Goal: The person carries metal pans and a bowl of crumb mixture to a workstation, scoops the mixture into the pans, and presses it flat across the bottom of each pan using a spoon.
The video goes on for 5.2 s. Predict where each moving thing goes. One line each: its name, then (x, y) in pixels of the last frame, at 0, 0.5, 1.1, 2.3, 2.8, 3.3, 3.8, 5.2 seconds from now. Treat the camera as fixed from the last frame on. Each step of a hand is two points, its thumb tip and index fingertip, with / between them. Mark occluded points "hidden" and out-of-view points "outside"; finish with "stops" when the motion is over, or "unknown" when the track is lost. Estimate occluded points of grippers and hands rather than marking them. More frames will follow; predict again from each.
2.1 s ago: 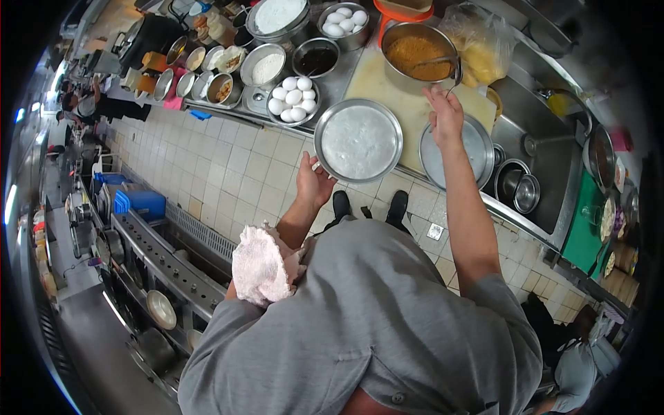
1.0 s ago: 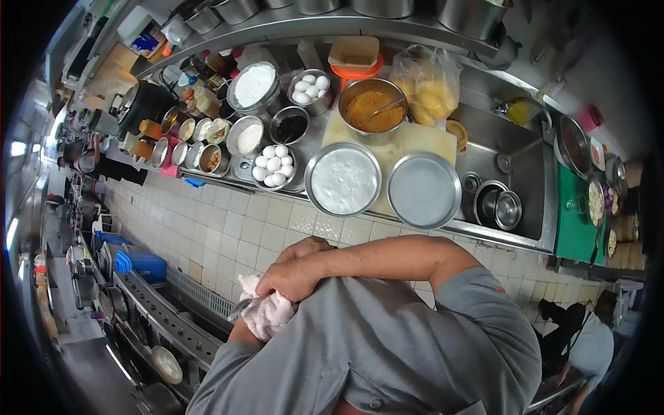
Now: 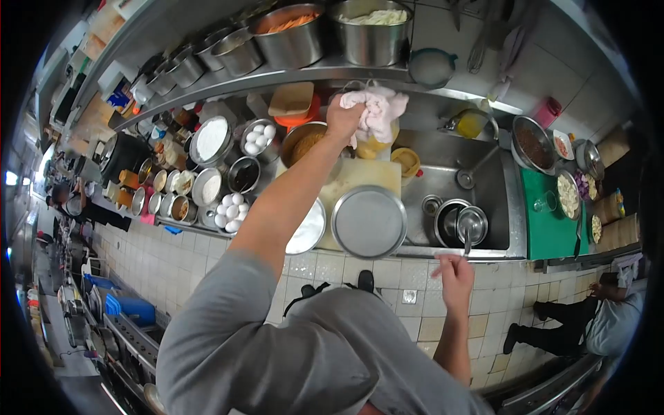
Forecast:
round metal pan: (303, 223) (303, 223) (303, 223) (293, 220) (305, 203) (303, 203) (298, 204) (291, 207)
metal spoon: (467, 245) (465, 267) (381, 209) (318, 214) (325, 183) (325, 191) (321, 187) hidden
steel bowl of crumb mixture: (308, 146) (308, 146) (311, 149) (221, 176) (178, 261) (193, 219) (201, 215) (256, 176)
metal fork: (326, 148) (326, 148) (326, 148) hidden (156, 284) (163, 231) (175, 232) hidden
left hand: (361, 100)/(355, 93) (349, 117)/(343, 108) (325, 148)/(322, 145) (191, 185)/(192, 187) (155, 275)/(158, 274) (163, 225)/(167, 226) (173, 224)/(177, 225) (233, 159)/(231, 155)
right hand: (442, 261)/(439, 259) (447, 279)/(444, 277) (377, 228)/(376, 225) (327, 226)/(329, 213) (329, 197)/(335, 196) (324, 204)/(334, 201) (319, 199)/(332, 193) (273, 162)/(271, 158)

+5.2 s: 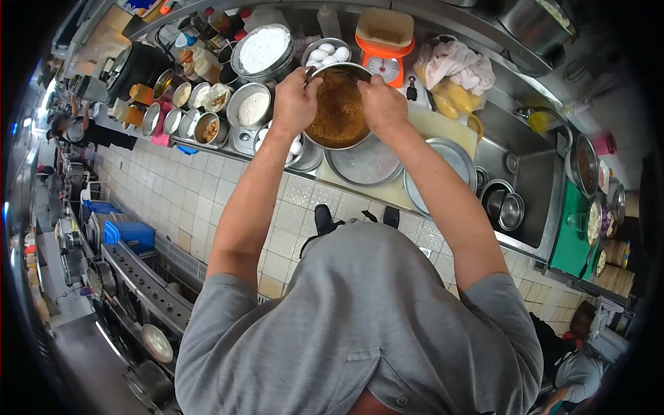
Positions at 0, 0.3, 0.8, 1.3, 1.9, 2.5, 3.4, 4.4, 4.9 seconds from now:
metal spoon: hidden (349, 86) (368, 108) (363, 109) (378, 114) (375, 119) (369, 116) (389, 110) (446, 135)
steel bowl of crumb mixture: (339, 106) (338, 102) (340, 98) (346, 101) (350, 101) (350, 103) (342, 98) (336, 94) (432, 152)
metal fork: hidden hidden hidden (332, 85) (339, 84) hidden hidden hidden (394, 118)
left hand: (318, 79)/(314, 73) (316, 77)/(312, 69) (314, 81)/(318, 70) (319, 85)/(327, 77) (330, 86)/(334, 78) (328, 89)/(335, 78) (327, 82)/(331, 78) (305, 79)/(299, 80) (412, 124)/(405, 123)
right hand: (367, 95)/(362, 88) (370, 100)/(366, 95) (383, 120)/(373, 111) (388, 122)/(375, 112) (396, 120)/(387, 113) (398, 127)/(387, 120) (386, 133)/(380, 122) (427, 138)/(416, 125) (466, 153)/(457, 144)

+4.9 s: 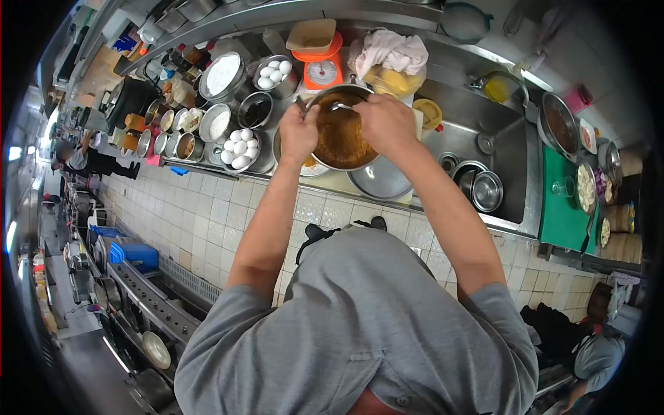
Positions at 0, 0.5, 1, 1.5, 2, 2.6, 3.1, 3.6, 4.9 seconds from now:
metal spoon: (343, 106) (370, 116) (391, 125) (395, 131) (399, 137) (408, 140) (395, 144) (402, 140) (393, 112)
steel bowl of crumb mixture: (344, 128) (369, 130) (374, 128) (383, 123) (384, 121) (385, 122) (389, 125) (386, 119) (359, 106)
metal fork: (301, 105) (357, 89) hidden hidden hidden hidden hidden hidden hidden
left hand: (318, 107)/(314, 107) (356, 103)/(351, 95) (359, 105)/(361, 95) (371, 103)/(375, 97) (372, 107)/(378, 102) (373, 109)/(378, 104) (374, 111)/(379, 106) (372, 107)/(377, 102) (325, 90)/(322, 91)
right hand: (367, 117)/(359, 113) (398, 123)/(395, 122) (404, 136)/(397, 131) (390, 141)/(383, 138) (411, 142)/(405, 137) (418, 145)/(410, 141) (411, 148)/(404, 144) (415, 147)/(407, 141) (419, 133)/(413, 127)

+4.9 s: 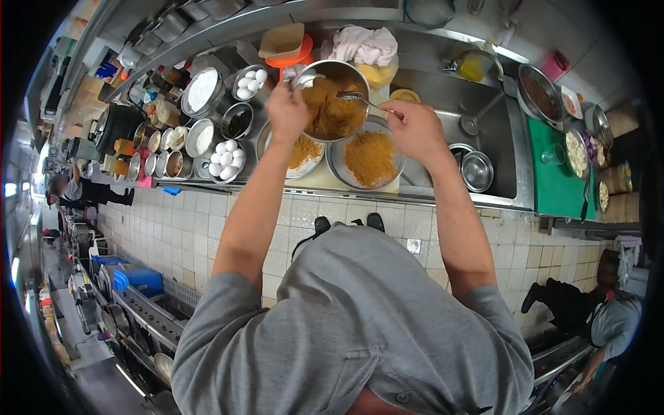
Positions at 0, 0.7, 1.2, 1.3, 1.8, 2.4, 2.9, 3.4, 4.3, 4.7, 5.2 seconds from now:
metal spoon: (361, 100) (265, 153) (232, 158) (227, 159) (214, 143) (287, 141) (265, 139) (322, 200) (327, 189) (299, 137) (306, 128)
steel bowl of crumb mixture: (331, 101) (263, 132) (225, 157) (217, 161) (210, 149) (197, 161) (212, 188) (313, 202) (306, 202) (271, 205) (243, 209)
metal fork: hidden (231, 155) (195, 177) (189, 182) (191, 172) (173, 184) (184, 207) (278, 227) (278, 229) (245, 231) (220, 230)
left hand: (296, 90)/(294, 91) (239, 148)/(238, 143) (204, 174)/(201, 164) (195, 176)/(191, 163) (187, 165)/(186, 177) (174, 177)/(180, 177) (194, 202)/(193, 190) (285, 223)/(289, 223) (283, 223)/(285, 231) (248, 225)/(251, 222) (223, 226)/(224, 225)
right hand: (389, 116)/(384, 111) (280, 147)/(283, 149) (244, 167)/(249, 166) (233, 167)/(237, 167) (220, 147)/(221, 145) (297, 147)/(297, 142) (269, 148)/(269, 142) (335, 215)/(336, 213) (346, 189)/(342, 187) (309, 141)/(309, 138) (320, 134)/(320, 130)

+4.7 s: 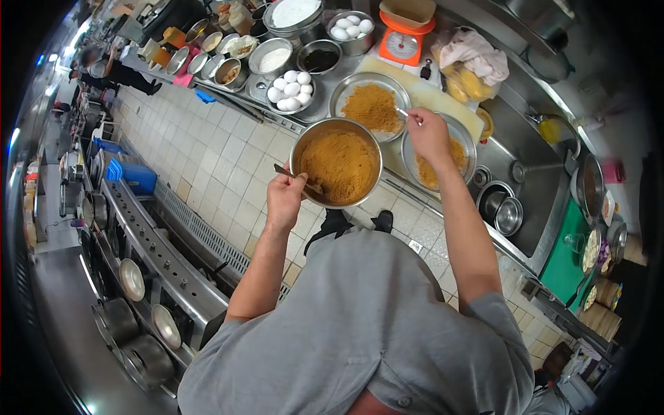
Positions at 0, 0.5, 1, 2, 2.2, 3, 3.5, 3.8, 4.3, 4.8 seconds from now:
metal spoon: (398, 110) (403, 105) (461, 150) (464, 162) (462, 156) (377, 106) (373, 109) (393, 116) (378, 113) (373, 105)
steel bowl of crumb mixture: (336, 163) (300, 152) (322, 154) (378, 179) (332, 164) (222, 113) (211, 107) (208, 106) stops
metal fork: (296, 177) (262, 164) (280, 162) (337, 193) (292, 181) (193, 135) (182, 129) (180, 128) stops
left hand: (302, 173)/(305, 171) (268, 160)/(269, 161) (289, 161)/(294, 154) (340, 189)/(340, 196) (296, 175)/(296, 182) (196, 129)/(200, 129) (186, 123)/(189, 124) (183, 122)/(185, 123) stops
right hand: (408, 120)/(406, 116) (411, 115)/(410, 111) (471, 174)/(473, 169) (478, 189)/(475, 182) (479, 184)/(478, 179) (379, 118)/(379, 118) (374, 121)/(375, 122) (392, 126)/(392, 128) (378, 125)/(379, 125) (377, 114)/(378, 114)

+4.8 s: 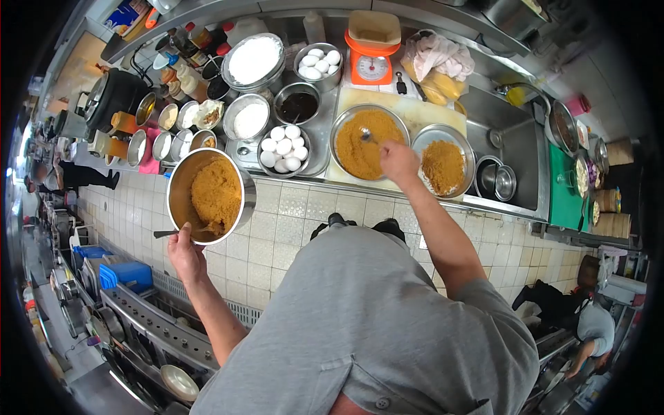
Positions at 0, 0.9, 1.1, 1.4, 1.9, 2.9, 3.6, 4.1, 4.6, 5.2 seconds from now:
metal spoon: (370, 138) (394, 160) (391, 159) (396, 168) (396, 168) (396, 168) (396, 168) (396, 168) (393, 147) (365, 139)
steel bowl of crumb mixture: (209, 196) (222, 181) (235, 163) (279, 104) (357, 35) (375, 29) stops
metal fork: (184, 231) (195, 214) (202, 197) (240, 137) (310, 34) hidden hidden hidden hidden hidden
tan plastic container: (375, 28) (375, 28) (375, 28) (374, 26) (438, 40) (419, 57) (442, 51) (452, 38) stops
left hand: (185, 224)/(188, 222) (195, 206)/(197, 209) (205, 186)/(206, 188) (247, 128)/(250, 129) (333, 36)/(334, 40) (364, 22)/(357, 38) (338, 139)/(334, 136) (323, 169)/(318, 167) (341, 164)/(323, 141) (347, 173)/(325, 139)
right hand: (386, 149)/(385, 148) (406, 176)/(405, 175) (403, 172)/(406, 169) (387, 57)/(391, 47) (452, 47)/(450, 42) (437, 71)/(438, 51) (457, 46)/(459, 44) (453, 78)/(451, 78) (399, 159)/(402, 157) (382, 156)/(375, 147)

